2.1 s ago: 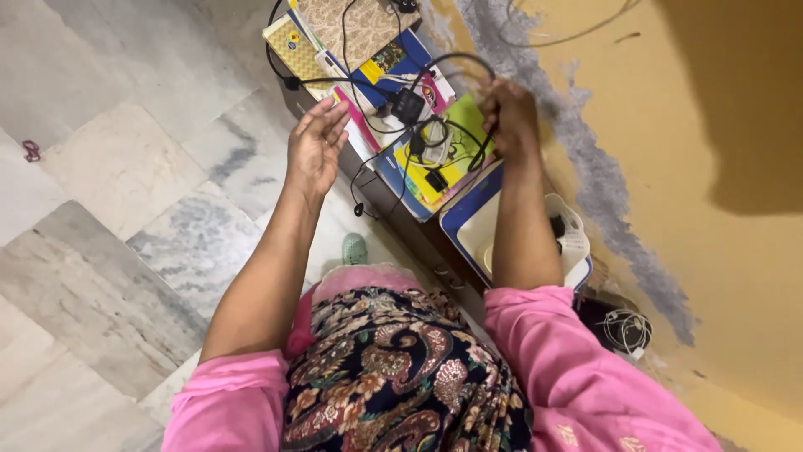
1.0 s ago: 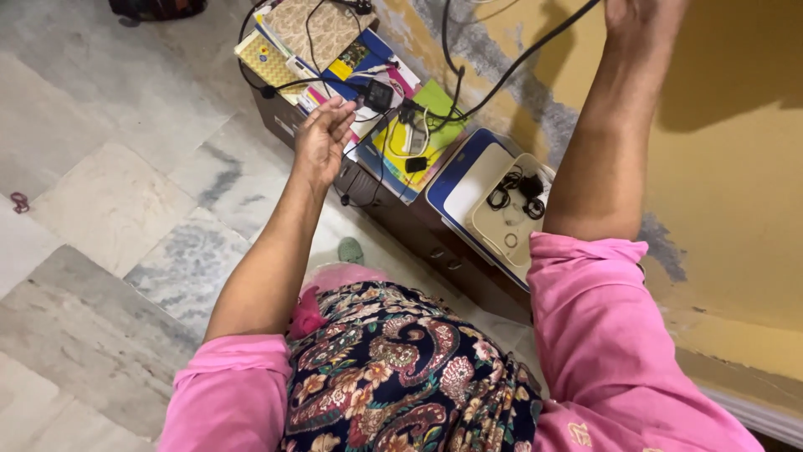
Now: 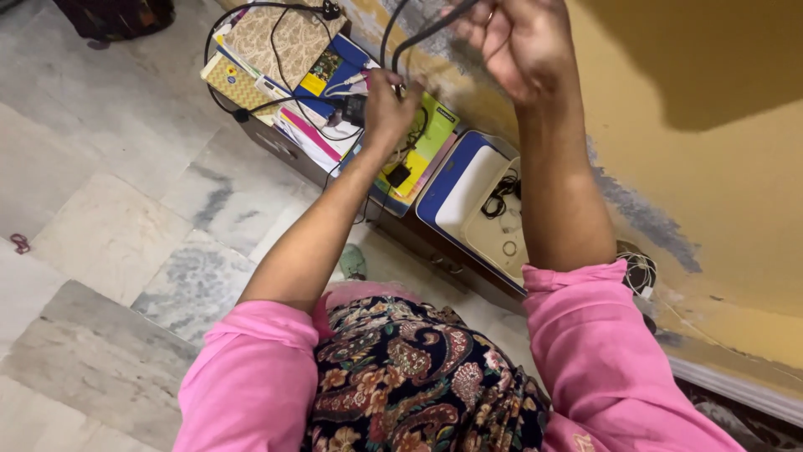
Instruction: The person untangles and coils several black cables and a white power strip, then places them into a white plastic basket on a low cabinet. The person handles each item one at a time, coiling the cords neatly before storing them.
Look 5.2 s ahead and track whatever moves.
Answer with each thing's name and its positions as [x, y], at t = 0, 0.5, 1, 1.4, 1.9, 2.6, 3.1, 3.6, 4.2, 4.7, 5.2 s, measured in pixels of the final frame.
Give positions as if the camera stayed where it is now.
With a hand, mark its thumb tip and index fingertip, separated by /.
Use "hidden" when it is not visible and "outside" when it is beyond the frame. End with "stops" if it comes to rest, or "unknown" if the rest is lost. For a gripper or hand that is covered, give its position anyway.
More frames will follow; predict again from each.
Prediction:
thick black power cable: [412, 40] [330, 7] [421, 41] [412, 92] [274, 152] [235, 115] [267, 148] [166, 105] [123, 183] outside outside
left hand: [420, 77]/[397, 79] [338, 27]/[345, 25] [305, 41]/[309, 42] [262, 19]/[280, 33] [203, 43]/[233, 54] [219, 37]/[256, 85] [313, 111]/[302, 159] [68, 45]/[154, 106] [108, 129]/[94, 154] [3, 253]/[12, 280] outside
right hand: outside [412, 133]/[419, 112] [434, 80]/[433, 77] [426, 119]/[427, 109] [316, 200]/[315, 197] [361, 123]/[366, 122] [366, 122]/[374, 121] [396, 120]/[403, 109] [175, 148]/[149, 146] outside [177, 101]/[182, 42]

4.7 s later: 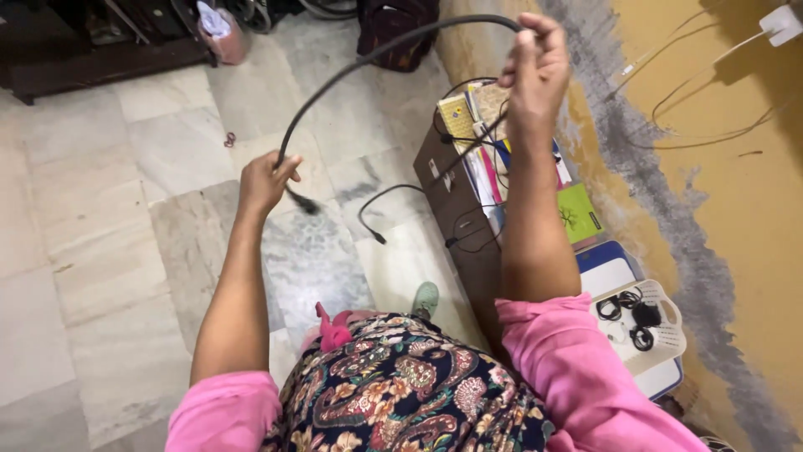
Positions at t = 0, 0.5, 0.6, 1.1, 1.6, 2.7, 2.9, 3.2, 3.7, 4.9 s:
thick black power cable: [376, 54] [393, 36] [414, 35] [454, 139] [451, 147] [445, 155] [444, 141] [453, 188] [464, 192] [426, 148]
left hand: [302, 157]/[290, 175] [329, 108]/[337, 145] [358, 104]/[362, 142] [448, 141]/[437, 177] [427, 182]/[429, 190] [491, 102]/[500, 76] [475, 134]/[482, 109] [446, 167]/[446, 164] [466, 179]/[469, 195] [392, 109]/[405, 129]
right hand: [519, 31]/[519, 18] [448, 126]/[477, 95] [445, 127]/[487, 93] [448, 127]/[512, 93] [483, 106]/[479, 98] [420, 206]/[419, 195] [431, 205]/[431, 201] [470, 202]/[475, 193] [498, 170]/[481, 164] [450, 155]/[441, 156]

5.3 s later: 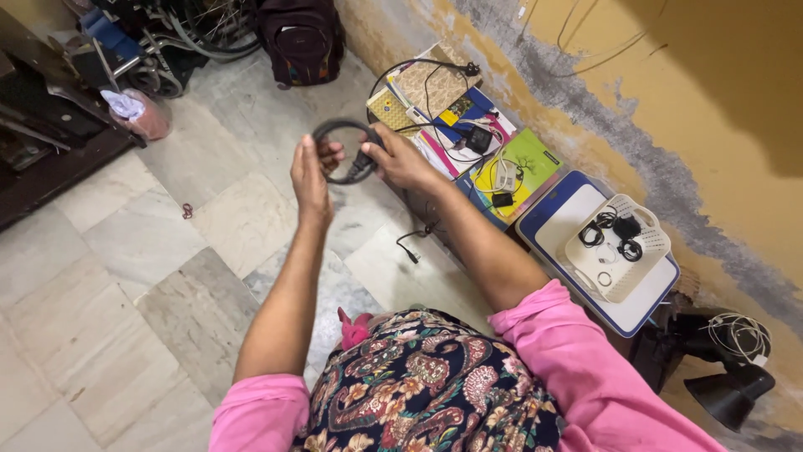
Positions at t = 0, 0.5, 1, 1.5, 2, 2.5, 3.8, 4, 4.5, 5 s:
thick black power cable: [346, 152] [350, 192] [352, 159] [350, 169] [359, 181] [347, 155] [345, 153] [337, 150] [350, 174] [362, 203]
left hand: [293, 144]/[318, 143] [372, 166]/[354, 177] [331, 126]/[336, 141] [316, 128]/[317, 131] [369, 151]/[359, 166] [311, 138]/[329, 149] [308, 128]/[326, 145] [294, 137]/[317, 151] [338, 125]/[308, 107] [376, 198]/[345, 195]
right hand: [361, 142]/[364, 141] [362, 179]/[362, 157] [360, 164]/[359, 163] [371, 157]/[371, 164] [372, 161]/[372, 166] [366, 159]/[362, 165] [369, 141]/[373, 133] [356, 155]/[357, 152] [357, 166]/[356, 163] [371, 186]/[370, 175]

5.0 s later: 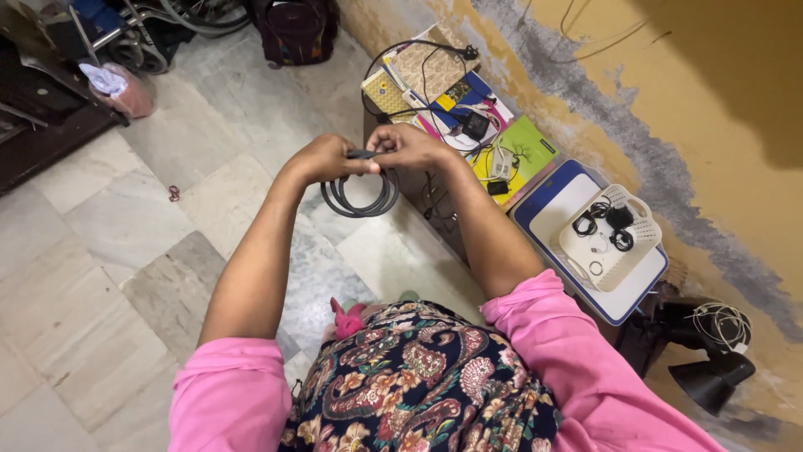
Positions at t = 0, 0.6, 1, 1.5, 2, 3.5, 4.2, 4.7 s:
thick black power cable: [360, 185] [348, 132] [347, 126] [355, 181] [353, 149] [357, 162] [353, 127] [356, 183]
left hand: [375, 179]/[342, 176] [331, 110]/[336, 132] [311, 129]/[332, 136] [387, 170]/[373, 155] [347, 113]/[343, 131] [357, 140]/[347, 149] [321, 123]/[326, 127] [378, 167]/[355, 169]
right hand: [370, 167]/[369, 155] [363, 134]/[363, 144] [366, 124]/[363, 137] [370, 168]/[368, 168] [373, 151]/[374, 142] [367, 156]/[368, 150] [371, 131]/[369, 130] [369, 172]/[370, 165]

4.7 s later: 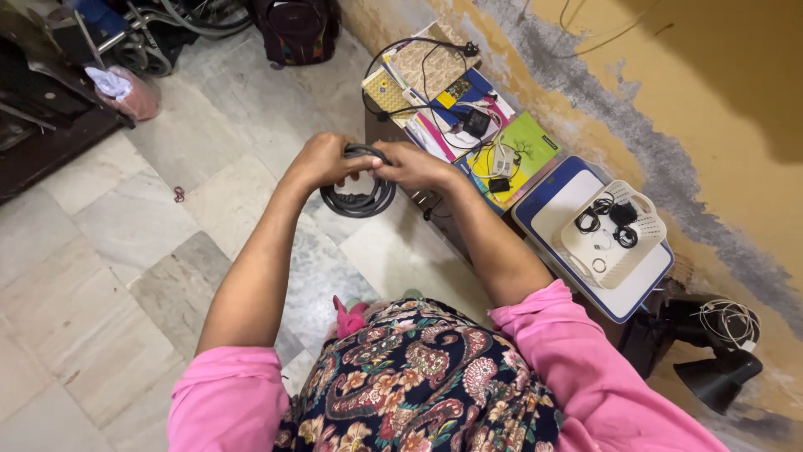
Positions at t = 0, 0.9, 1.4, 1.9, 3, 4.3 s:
thick black power cable: [359, 182] [368, 160] [373, 161] [381, 160] [501, 196] [545, 243]
left hand: [380, 166]/[358, 168] [359, 130]/[350, 149] [359, 136]/[353, 153] [360, 133]/[364, 152] [484, 200]/[483, 191] [532, 261]/[552, 257]
right hand: [371, 171]/[373, 164] [400, 150]/[400, 148] [400, 152]/[393, 147] [398, 162]/[387, 145] [507, 207]/[522, 187] [536, 252]/[537, 245]

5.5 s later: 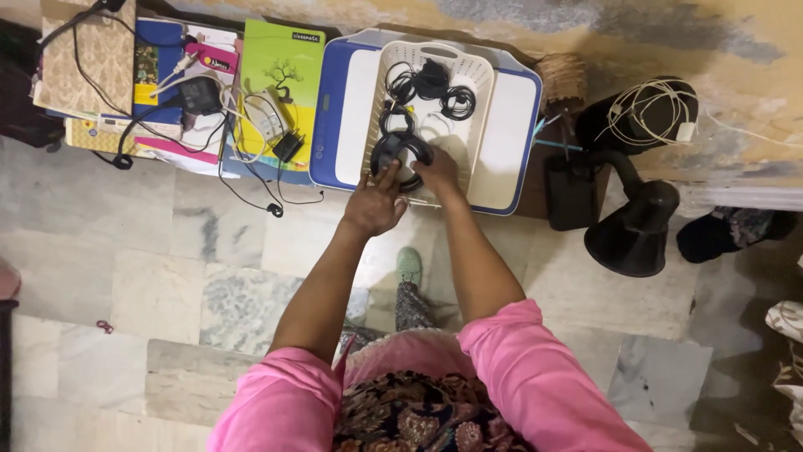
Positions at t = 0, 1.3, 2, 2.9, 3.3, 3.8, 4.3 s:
thick black power cable: [400, 161] [372, 227] [372, 227] [372, 227] [372, 227] [372, 227] hidden
black charger with thin cord: [287, 147] [287, 147] [287, 147] [284, 200] [203, 238] [119, 267] outside
left hand: [405, 204]/[398, 181] [199, 297]/[190, 277] [199, 298]/[197, 280] [226, 279]/[232, 265] [197, 296]/[205, 277] [155, 337]/[162, 316] [151, 365]/[182, 336]
right hand: [413, 161]/[422, 147] [324, 209]/[318, 191] [296, 187]/[298, 176] [297, 181]/[304, 181] [187, 149]/[184, 152] [15, 222]/[19, 224] outside

